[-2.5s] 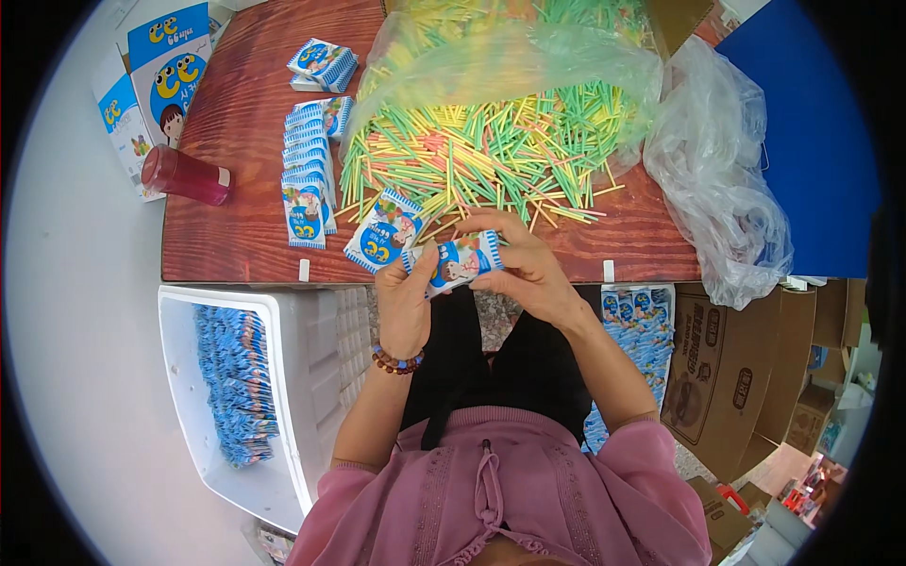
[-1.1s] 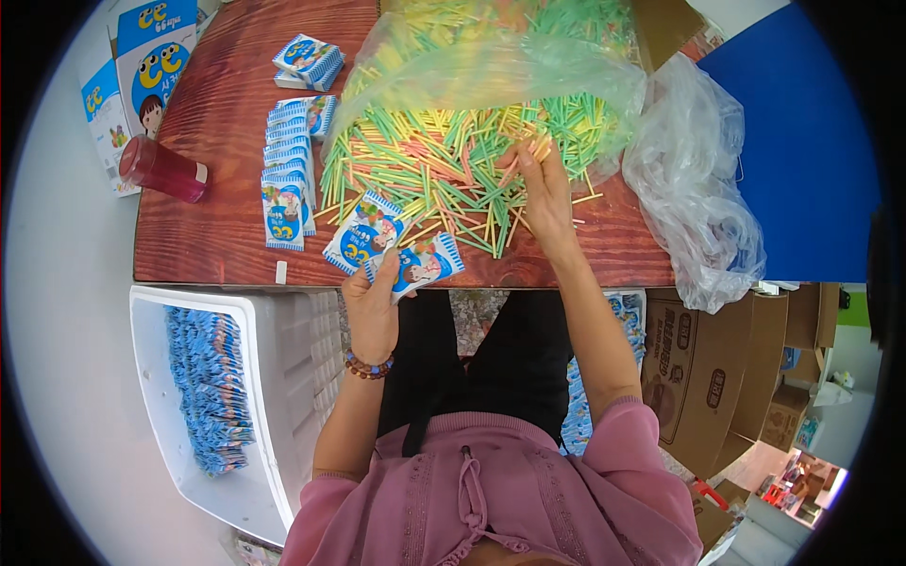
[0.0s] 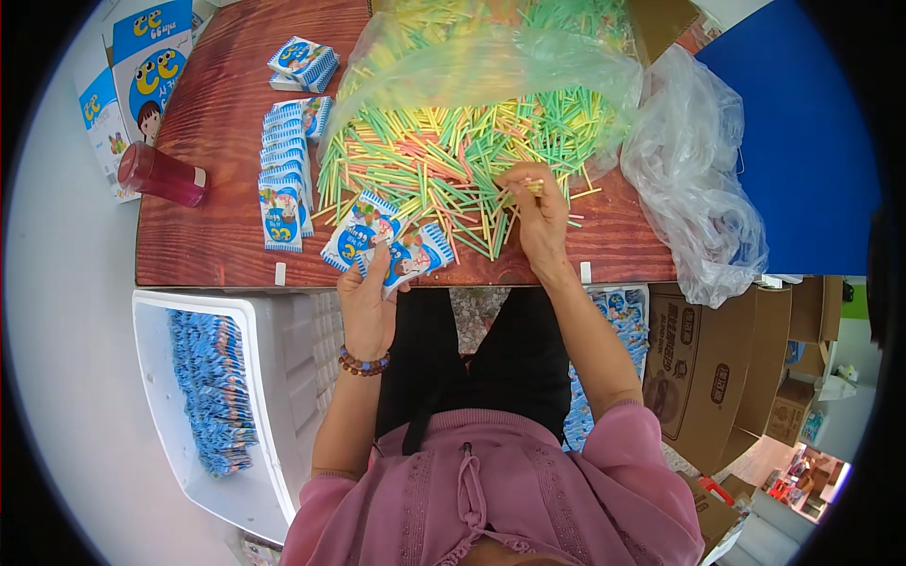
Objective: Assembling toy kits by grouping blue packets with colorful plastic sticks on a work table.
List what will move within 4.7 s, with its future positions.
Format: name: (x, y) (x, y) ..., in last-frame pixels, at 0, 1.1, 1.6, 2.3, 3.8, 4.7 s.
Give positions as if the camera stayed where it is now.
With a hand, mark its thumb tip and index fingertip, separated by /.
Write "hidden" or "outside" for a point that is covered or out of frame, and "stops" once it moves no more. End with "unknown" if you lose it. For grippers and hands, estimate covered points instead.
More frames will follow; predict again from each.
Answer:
blue and white candy packet: (412, 256) (453, 224) (450, 225) (456, 228) (440, 224) (439, 219)
bunch of yellow and pink sticks: (532, 185) (525, 200) (525, 203) (516, 205) hidden hidden
left hand: (379, 251)/(390, 246) (422, 218)/(438, 212) (415, 216)/(428, 206) (423, 214)/(441, 208) (406, 217)/(428, 206) (407, 214)/(429, 201)
right hand: (509, 187)/(505, 180) (543, 190)/(530, 176) (538, 193)/(530, 182) (523, 196)/(513, 192) (540, 210)/(543, 206) (476, 208)/(466, 190)

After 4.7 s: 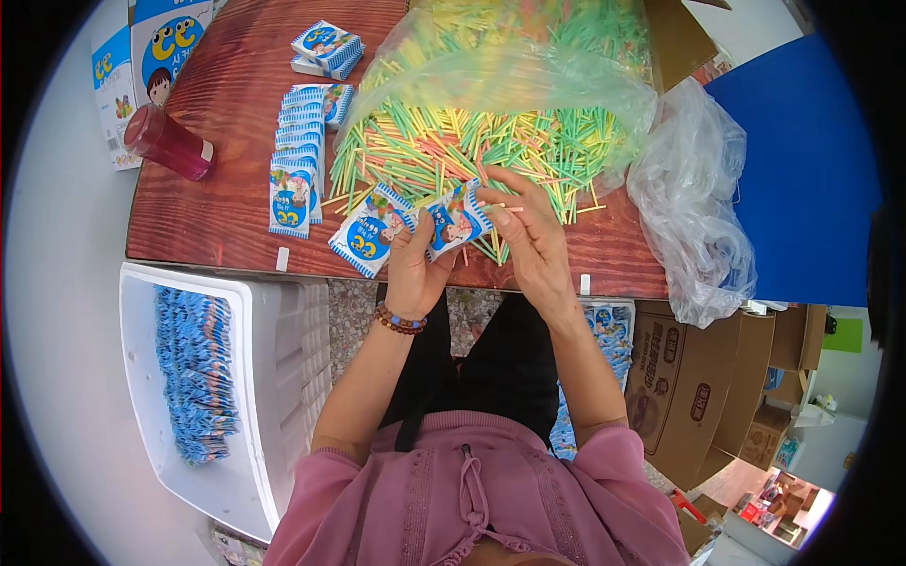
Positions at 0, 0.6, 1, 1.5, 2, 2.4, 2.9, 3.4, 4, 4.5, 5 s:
blue and white candy packet: (453, 221) (453, 218) (475, 219) (446, 232) (312, 216) (294, 204) stops
blue and white candy packet: (371, 231) (371, 231) (371, 231) (371, 231) (371, 231) (371, 231) (377, 226) (370, 215) (393, 224) (405, 244) (435, 252)
few pink sticks: (500, 208) (548, 191) (529, 209) (506, 231) (363, 187) (358, 165) hidden hidden (468, 207) (515, 234) hidden
left hand: (421, 213)/(443, 202) (419, 214)/(443, 198) (424, 225)/(439, 208) (446, 252)/(421, 202) (310, 228)/(295, 206) (310, 231)/(271, 204) (369, 246)/(344, 231) (346, 228)/(338, 225) (379, 228)/(381, 218) (373, 235)/(384, 232) (394, 241)/(407, 250)
right hand: (495, 213)/(485, 195) (546, 186)/(514, 175) (491, 231)/(489, 227) (469, 231)/(465, 226) (331, 206)/(356, 219) (340, 177)/(348, 173) (423, 224)/(435, 200) (424, 198)/(426, 176) (429, 220)/(429, 221) (474, 248)/(473, 224) (518, 209)/(520, 202)

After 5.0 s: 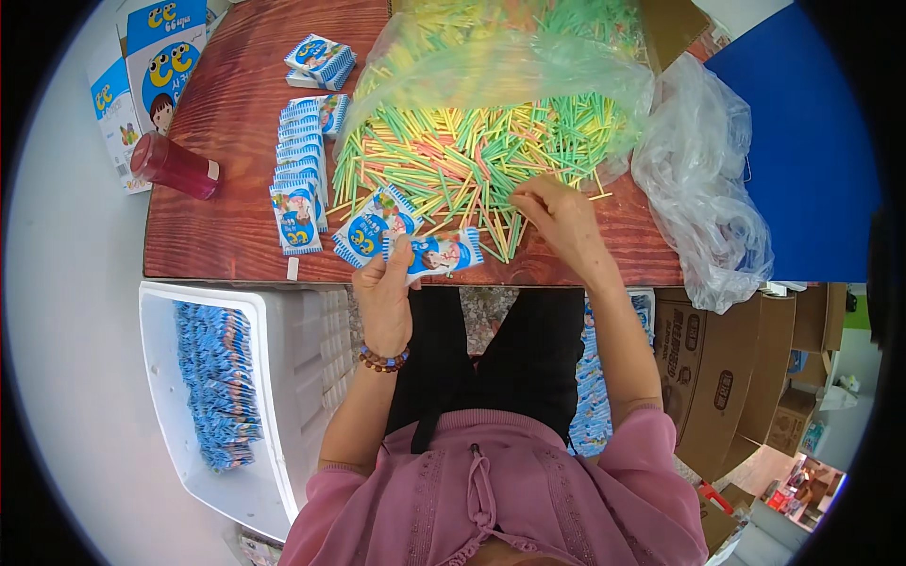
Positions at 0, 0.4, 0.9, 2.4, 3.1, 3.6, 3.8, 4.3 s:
blue and white candy packet: (437, 253) (445, 269) (441, 268) (440, 266) (470, 232) (469, 233) (468, 231) (456, 231)
bunch of green and yellow sticks: hidden hidden hidden (532, 179) (545, 202) (531, 213) (528, 222) hidden
left hand: (397, 245)/(411, 253) (417, 258)/(429, 266) (416, 259)/(429, 264) (408, 256)/(419, 256) (428, 227)/(449, 230) (430, 231)/(450, 227) (430, 229)/(447, 221) (417, 233)/(439, 221)
right hand: (520, 204)/(522, 197) (451, 178)/(466, 158) (466, 173)/(465, 161) (521, 182)/(519, 177) (562, 192)/(566, 184) (546, 206)/(540, 195) (530, 215)/(522, 206) (570, 188)/(566, 179)

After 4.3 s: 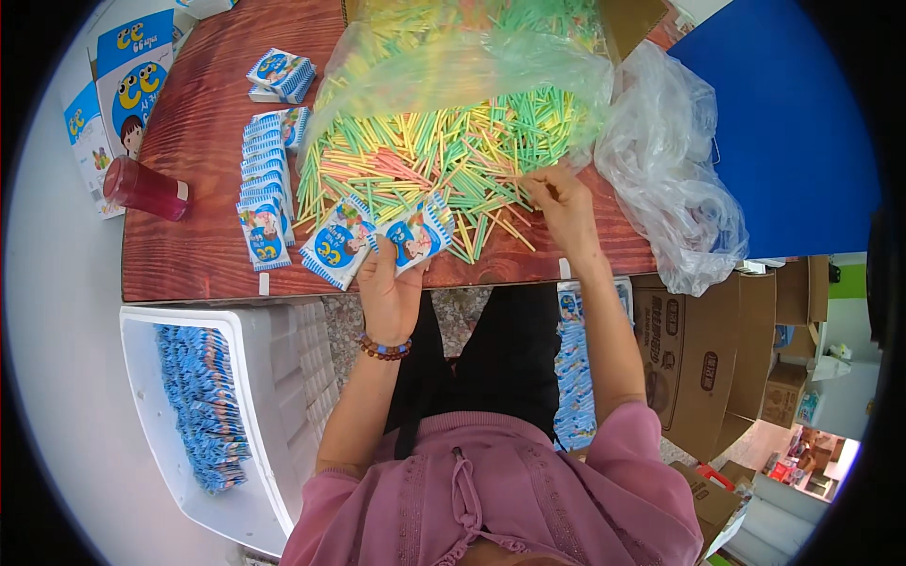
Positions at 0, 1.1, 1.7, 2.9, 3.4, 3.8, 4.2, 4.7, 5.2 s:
blue and white candy packet: (416, 235) (415, 236) (416, 233) (416, 236) (409, 227) (399, 224) (327, 251) (263, 238) (260, 251)
left hand: (380, 239)/(400, 226) (380, 238)/(401, 229) (380, 237)/(401, 225) (381, 236)/(404, 229) (377, 239)/(395, 220) (382, 244)/(394, 237) (311, 287)/(323, 274) (289, 269)/(265, 257) (332, 257)/(310, 248)
right hand: (532, 183)/(527, 174) (510, 175)/(516, 171) (515, 174)/(522, 174) (451, 227)/(447, 214) (449, 223)/(442, 209) (446, 228)/(439, 216) (354, 202)/(349, 200) (286, 197)/(299, 194) (364, 215)/(359, 202)

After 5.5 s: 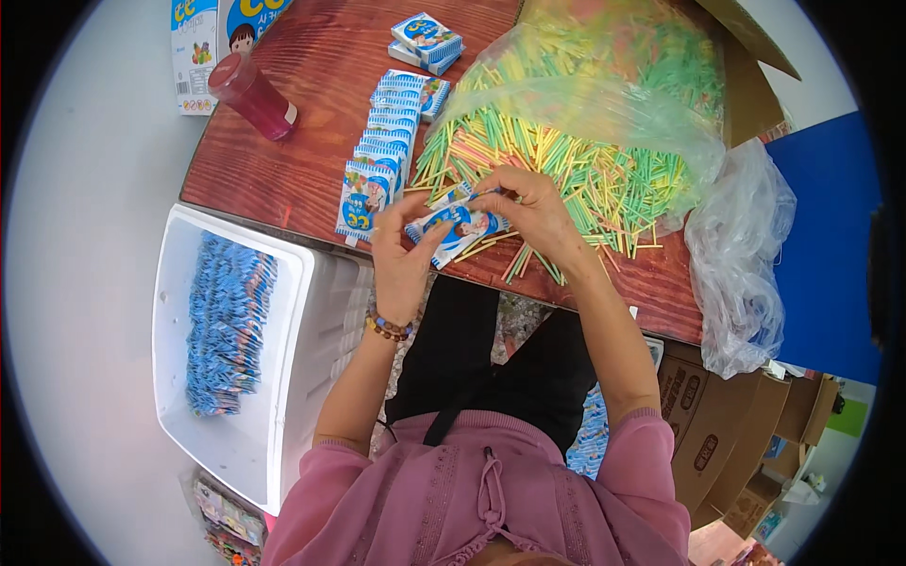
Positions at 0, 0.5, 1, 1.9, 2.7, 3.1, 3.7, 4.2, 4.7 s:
blue and white candy packet: (453, 222) (485, 250) (478, 249) (479, 257) (515, 255) (542, 246) (546, 243) (549, 225) (541, 224)
bunch of green and yellow sticks: hidden hidden hidden hidden (592, 224) (652, 229) (625, 245) (599, 218) hidden
left hand: (439, 221)/(422, 199) (472, 236)/(475, 230) (457, 229)/(464, 228) (456, 234)/(464, 229) (491, 234)/(500, 230) (523, 224)/(533, 220) (524, 219)/(537, 211) (523, 205)/(546, 204) (513, 202)/(542, 200)
right hand: (479, 205)/(477, 203) (512, 238)/(528, 257) (578, 184)/(575, 164) (570, 163)/(558, 137) (582, 227)/(585, 221) (665, 223)/(655, 208) (631, 237)/(618, 216) (607, 223)/(587, 186) (589, 214)/(573, 177)

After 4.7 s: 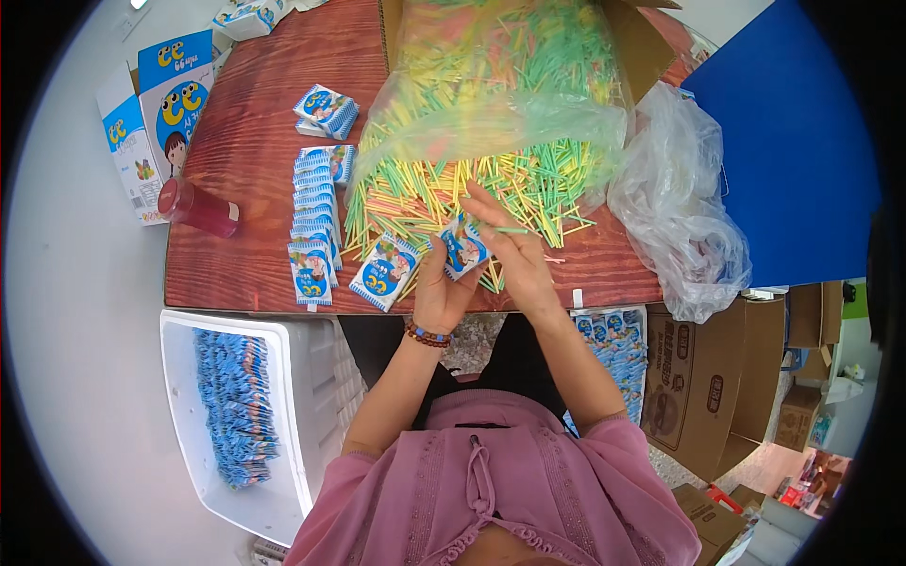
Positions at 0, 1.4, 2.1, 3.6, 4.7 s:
blue and white candy packet: (463, 246) (462, 234) (372, 271) (318, 274) (318, 274)
blue and white candy packet: (385, 270) (385, 270) (385, 270) (389, 271) (428, 280)
left hand: (430, 237)/(458, 225) (424, 230)/(453, 218) (357, 281)/(361, 276) (371, 279)/(355, 274) (419, 272)/(421, 270)
right hand: (486, 232)/(466, 203) (485, 238)/(485, 218) (381, 256)/(385, 257) (402, 247)/(406, 235) (453, 264)/(464, 277)

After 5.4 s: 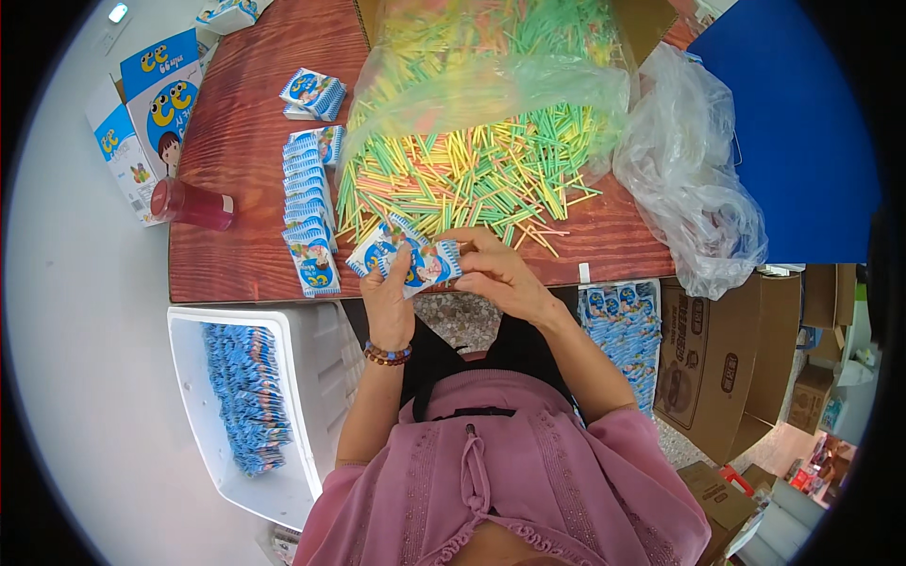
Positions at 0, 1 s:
left hand: (401, 249)/(406, 241) (382, 258)/(387, 248)
right hand: (458, 285)/(454, 277) (510, 186)/(512, 180)

